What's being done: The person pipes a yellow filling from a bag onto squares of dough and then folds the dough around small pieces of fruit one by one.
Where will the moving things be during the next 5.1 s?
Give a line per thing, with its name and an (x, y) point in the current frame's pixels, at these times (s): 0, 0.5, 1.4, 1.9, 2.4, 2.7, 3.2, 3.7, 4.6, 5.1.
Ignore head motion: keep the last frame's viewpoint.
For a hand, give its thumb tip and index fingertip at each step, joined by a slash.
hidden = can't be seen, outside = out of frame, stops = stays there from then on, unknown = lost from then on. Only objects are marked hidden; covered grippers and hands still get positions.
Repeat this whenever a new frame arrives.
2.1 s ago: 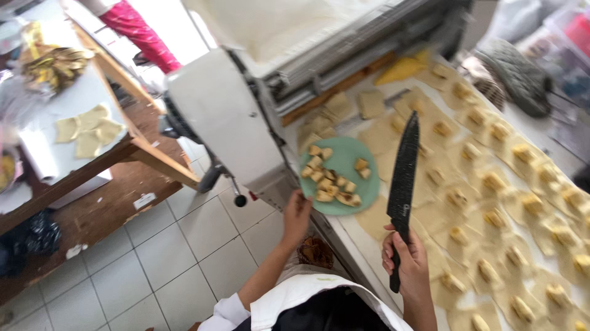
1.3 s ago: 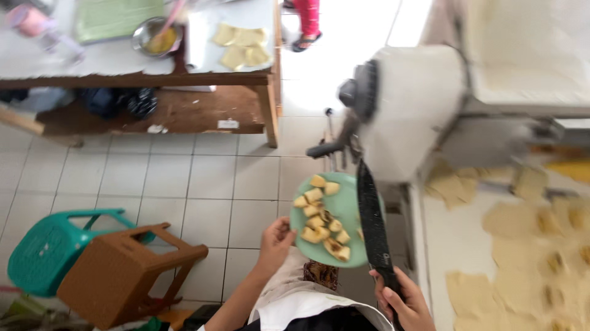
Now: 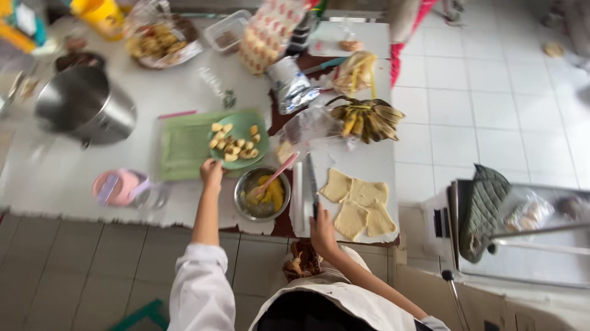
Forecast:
green plate of banana pieces: (237, 140) (276, 178) hidden hidden hidden hidden hidden hidden hidden hidden
large black knife: (313, 191) (338, 207) hidden hidden hidden hidden hidden hidden hidden hidden
left hand: (220, 154)/(220, 153) (385, 253)/(382, 230) outside outside outside outside outside outside outside outside
right hand: (312, 217)/(319, 202) (343, 264)/(347, 250) outside outside outside outside outside outside outside outside

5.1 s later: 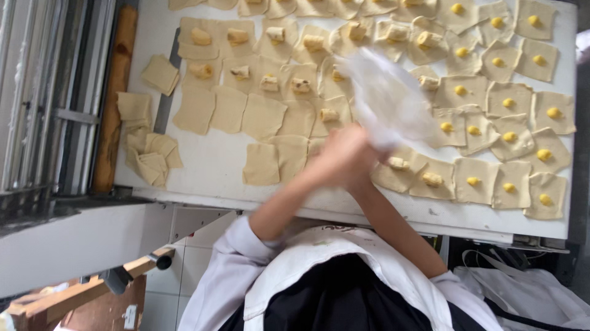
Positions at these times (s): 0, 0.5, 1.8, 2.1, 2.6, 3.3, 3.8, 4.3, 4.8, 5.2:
piping bag of yellow filling: (371, 129) (341, 122) (300, 111) (292, 122) (248, 131) (262, 79) (199, 56) (171, 47) (137, 49) (130, 116)
left hand: (386, 152)/(376, 160) (350, 120)/(344, 145) (306, 101)/(307, 125) (294, 114)/(293, 141) (239, 125)/(247, 150) (254, 69)/(261, 93) (186, 37)/(204, 69) (151, 33)/(174, 59) (136, 54)/(142, 70) (153, 79)/(132, 77)
right hand: (346, 141)/(342, 134) (325, 146)/(329, 129) (282, 131)/(283, 128) (279, 142)/(280, 143) (246, 158)/(245, 157) (260, 106)/(263, 86) (211, 86)/(209, 76) (179, 76)/(178, 59) (165, 114)/(155, 81) (264, 98)/(271, 58)

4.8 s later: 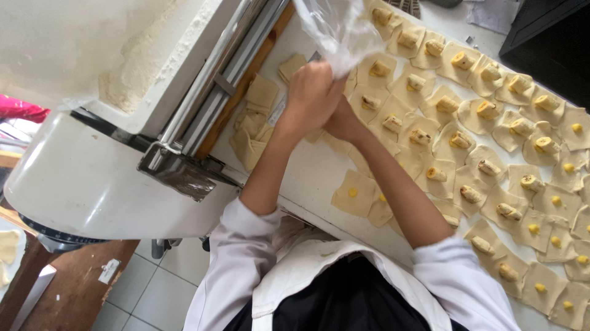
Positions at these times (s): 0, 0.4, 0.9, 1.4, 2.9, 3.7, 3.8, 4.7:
piping bag of yellow filling: (332, 64) (261, 108) stops
dough square with banana piece: hidden (368, 4) (368, 4) (368, 4) outside (397, 124) (408, 138) (436, 160)
left hand: (344, 71)/(332, 83) (299, 86)/(282, 78) (329, 21)/(323, 14) (332, 13)/(322, 9) outside/(332, 11) (356, 110)/(391, 103) (367, 125)/(401, 117) (429, 183)/(422, 135)
right hand: (306, 121)/(312, 90) (451, 150)/(466, 119) (580, 234)/(584, 217) (448, 89)/(453, 71) outside (403, 141)/(410, 125) (413, 144)/(424, 135) (445, 180)/(460, 146)

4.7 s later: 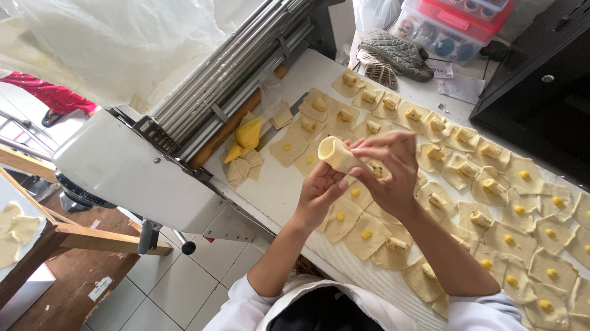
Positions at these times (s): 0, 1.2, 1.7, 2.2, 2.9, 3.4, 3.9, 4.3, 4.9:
dough square with banana piece: (337, 154) (336, 187) (333, 192) (326, 177) (332, 191) (329, 178) (337, 82) (316, 65) (314, 68)
dough square with banana piece: (317, 104) (317, 104) (317, 104) (317, 104) (317, 104) (317, 104) (317, 104) (317, 104) (325, 95)
left hand: (346, 181)/(345, 145) (348, 187)/(353, 188) (321, 175)/(342, 181) (306, 172)/(329, 162) (343, 188)/(343, 187) (304, 161)/(332, 163) (270, 137)/(280, 124) (291, 114)/(290, 105) (313, 106)/(310, 106)
right hand: (346, 172)/(360, 147) (346, 184)/(337, 167) (334, 186)/(335, 176) (333, 194)/(332, 185) (352, 184)/(344, 179) (333, 183)/(336, 174) (324, 84)/(336, 70) (318, 52)/(319, 45) (322, 107)/(327, 107)

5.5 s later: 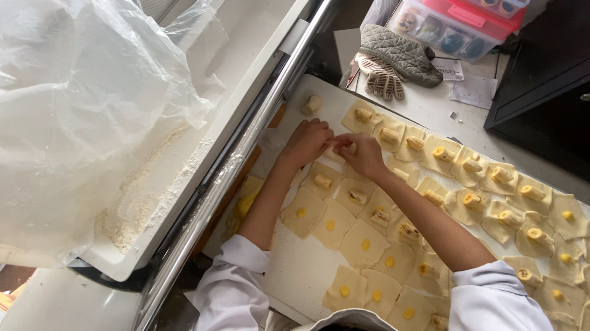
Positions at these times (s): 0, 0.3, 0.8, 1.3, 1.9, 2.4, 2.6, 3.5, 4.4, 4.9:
dough square with banana piece: (335, 145) (337, 144) (341, 133) (331, 134) (358, 190) (338, 188) (353, 201) (356, 211) (329, 106) (320, 110)
left hand: (327, 143)/(327, 142) (330, 153)/(334, 149) (343, 143)/(349, 131) (323, 116)/(346, 133) (360, 190)/(371, 199) (324, 190)/(355, 180) (327, 208)/(359, 193) (345, 212)/(356, 202) (286, 207)/(265, 180) (328, 158)/(324, 145)
right hand: (335, 151)/(336, 145) (346, 140)/(343, 138) (405, 125)/(397, 119) (399, 146)/(391, 137) (368, 182)/(365, 175) (343, 229)/(347, 213) (356, 220)/(358, 203) (366, 216)/(369, 202) (333, 114)/(329, 95) (339, 100)/(343, 95)

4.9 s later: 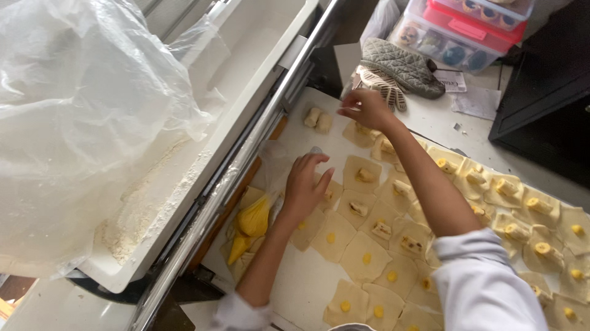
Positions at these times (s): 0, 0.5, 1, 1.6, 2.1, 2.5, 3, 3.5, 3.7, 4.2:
dough square with banana piece: (361, 131) (363, 125) (369, 124) (378, 122) (395, 155) (375, 204) (376, 217) (373, 202) (373, 200) (383, 222)
left hand: (330, 173)/(326, 160) (354, 142)/(354, 138) (360, 127)/(359, 124) (377, 126)/(382, 111) (394, 137)/(412, 155) (383, 193)/(401, 213) (386, 212)/(404, 220) (363, 191)/(379, 197) (349, 200)/(385, 190) (380, 218)/(392, 225)
right hand: (341, 115)/(345, 110) (360, 138)/(360, 131) (360, 132)/(366, 127) (429, 108)/(426, 100) (413, 149)/(412, 134) (397, 202)/(387, 186) (395, 219)/(391, 207) (369, 239)/(375, 226) (372, 233)/(385, 214) (396, 249)/(409, 241)

